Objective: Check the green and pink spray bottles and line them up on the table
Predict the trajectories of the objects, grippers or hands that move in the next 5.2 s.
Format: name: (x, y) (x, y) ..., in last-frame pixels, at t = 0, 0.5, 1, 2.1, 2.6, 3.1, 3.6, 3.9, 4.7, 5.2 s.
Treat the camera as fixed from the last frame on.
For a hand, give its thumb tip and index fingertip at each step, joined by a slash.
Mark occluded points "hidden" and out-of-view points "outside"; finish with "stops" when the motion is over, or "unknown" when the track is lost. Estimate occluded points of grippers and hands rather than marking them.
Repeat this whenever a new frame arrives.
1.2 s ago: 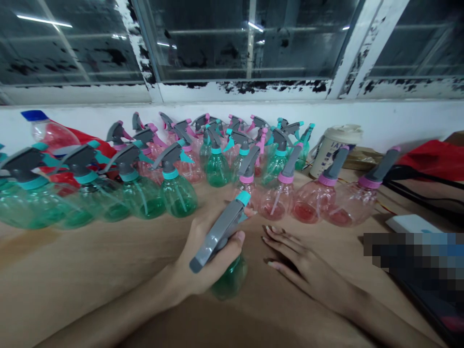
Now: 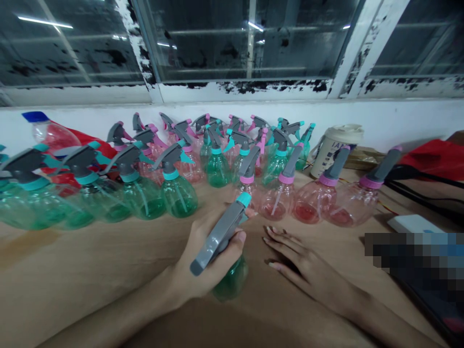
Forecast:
green spray bottle: (227, 260) (225, 258) (226, 257) (206, 206) (211, 189) stops
pink spray bottle: (247, 187) (247, 187) (247, 187) (251, 198) (243, 194) (240, 228) outside (235, 347) (242, 270) (239, 264)
left hand: (239, 230)/(249, 227) (239, 229)/(249, 220) (241, 231)/(250, 212) (215, 211)/(201, 188) (216, 197)/(206, 174) (212, 229)/(200, 192) (254, 281)/(253, 240) (241, 260)/(249, 229) (249, 237)/(257, 223) (254, 236)/(259, 215)
right hand: (274, 267)/(263, 240) (274, 267)/(263, 239) (274, 267)/(263, 239) (244, 200)/(259, 175) (233, 197)/(252, 180) (230, 232)/(249, 208) outside/(238, 271) (262, 283)/(259, 244) (271, 266)/(265, 236) (274, 271)/(264, 239)

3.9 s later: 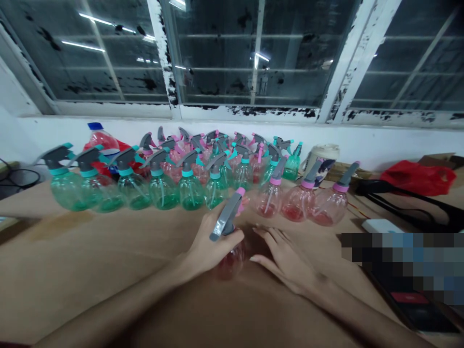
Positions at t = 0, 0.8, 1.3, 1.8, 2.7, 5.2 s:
pink spray bottle: (230, 247) (236, 217) (235, 218) (235, 217) (237, 213) (237, 211)
left hand: (236, 230)/(244, 210) (244, 216)/(250, 207) (247, 217)/(252, 204) (250, 219)/(253, 202) (244, 217)/(251, 208) (244, 218)/(251, 214)
right hand: (252, 257)/(252, 231) (261, 251)/(258, 228) (263, 255)/(257, 230) stops

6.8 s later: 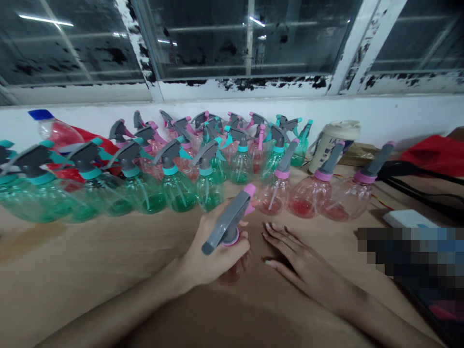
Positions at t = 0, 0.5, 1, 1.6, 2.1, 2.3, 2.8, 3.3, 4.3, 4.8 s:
pink spray bottle: (231, 247) (232, 247) (232, 246) (240, 241) (245, 219) (240, 199) (242, 185) stops
pink spray bottle: (276, 189) (276, 189) (276, 189) (276, 189) (276, 189) (276, 189) (276, 189) (287, 183) (284, 245) (233, 266)
right hand: (271, 264)/(262, 234) (271, 263)/(263, 235) (271, 265)/(263, 236) (245, 277)/(252, 230) (233, 236)/(247, 205) (230, 214)/(247, 189) (235, 196)/(251, 171) (309, 230)/(309, 217) (285, 294)/(279, 223) (228, 314)/(232, 238)

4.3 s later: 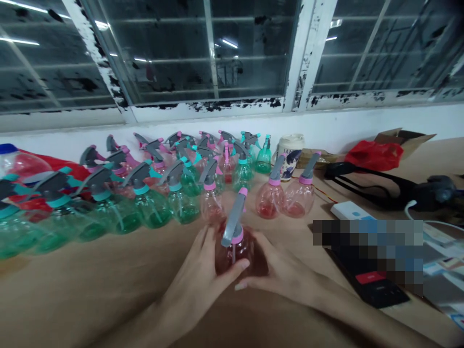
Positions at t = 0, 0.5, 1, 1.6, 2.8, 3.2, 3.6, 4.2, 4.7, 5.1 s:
pink spray bottle: (234, 246) (192, 270) (194, 257) (193, 258) (191, 259) (191, 259) (190, 257) (189, 260) (191, 257) (191, 257)
left hand: (241, 257)/(228, 219) (200, 244)/(206, 223) (206, 237)/(218, 224) (207, 239)/(223, 228) (211, 238)/(216, 237) (208, 235)/(218, 229) (206, 236)/(222, 227) (206, 236)/(210, 240) (208, 234)/(218, 227) (207, 235)/(217, 230)
right hand: (240, 289)/(239, 229) (193, 317)/(200, 248) (231, 279)/(229, 240) (233, 272)/(230, 242) stops

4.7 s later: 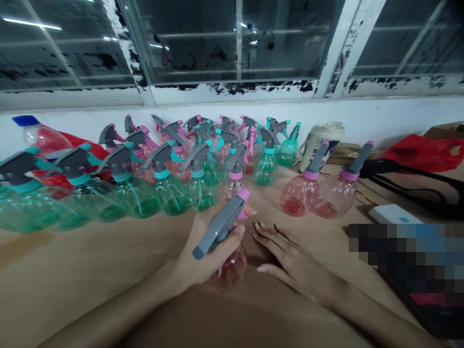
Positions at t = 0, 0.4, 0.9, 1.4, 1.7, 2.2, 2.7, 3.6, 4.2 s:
pink spray bottle: (226, 251) (227, 251) (227, 251) (226, 251) (227, 250) (227, 251) (226, 250) (267, 235) (269, 189)
left hand: (240, 226)/(253, 219) (240, 227)/(251, 222) (244, 227)/(251, 215) (240, 225)/(244, 229) (242, 227)/(255, 219) (242, 227)/(257, 221) (241, 222)/(247, 218) (291, 234)/(279, 192) (237, 259)/(243, 242)
right hand: (260, 269)/(253, 236) (260, 271)/(253, 236) (260, 271)/(253, 236) (260, 272)/(253, 235) (260, 272)/(253, 236) (260, 272)/(253, 236) (259, 272)/(254, 236) (256, 261)/(268, 225) (261, 198)/(275, 178)

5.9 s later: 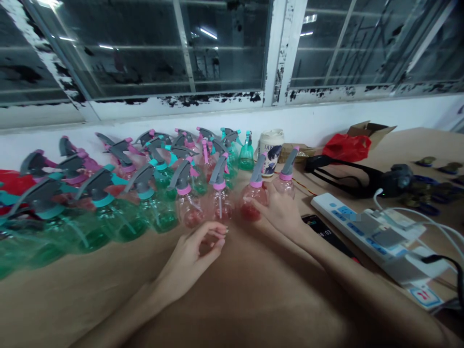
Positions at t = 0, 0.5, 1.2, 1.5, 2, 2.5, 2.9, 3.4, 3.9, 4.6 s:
pink spray bottle: (254, 196) (224, 263) (175, 279) (169, 272) stops
left hand: (222, 241)/(225, 235) (230, 270)/(217, 218) (171, 255)/(177, 253) (179, 245)/(178, 252) (173, 251)/(179, 252) (175, 249)/(177, 252) (175, 249)/(180, 249) (178, 247)/(182, 249) (177, 246)/(177, 250) (179, 244)/(181, 248)
right hand: (249, 197)/(261, 187) (217, 284)/(234, 249) (201, 291)/(201, 249) (214, 277)/(210, 245) (214, 279)/(212, 246) stops

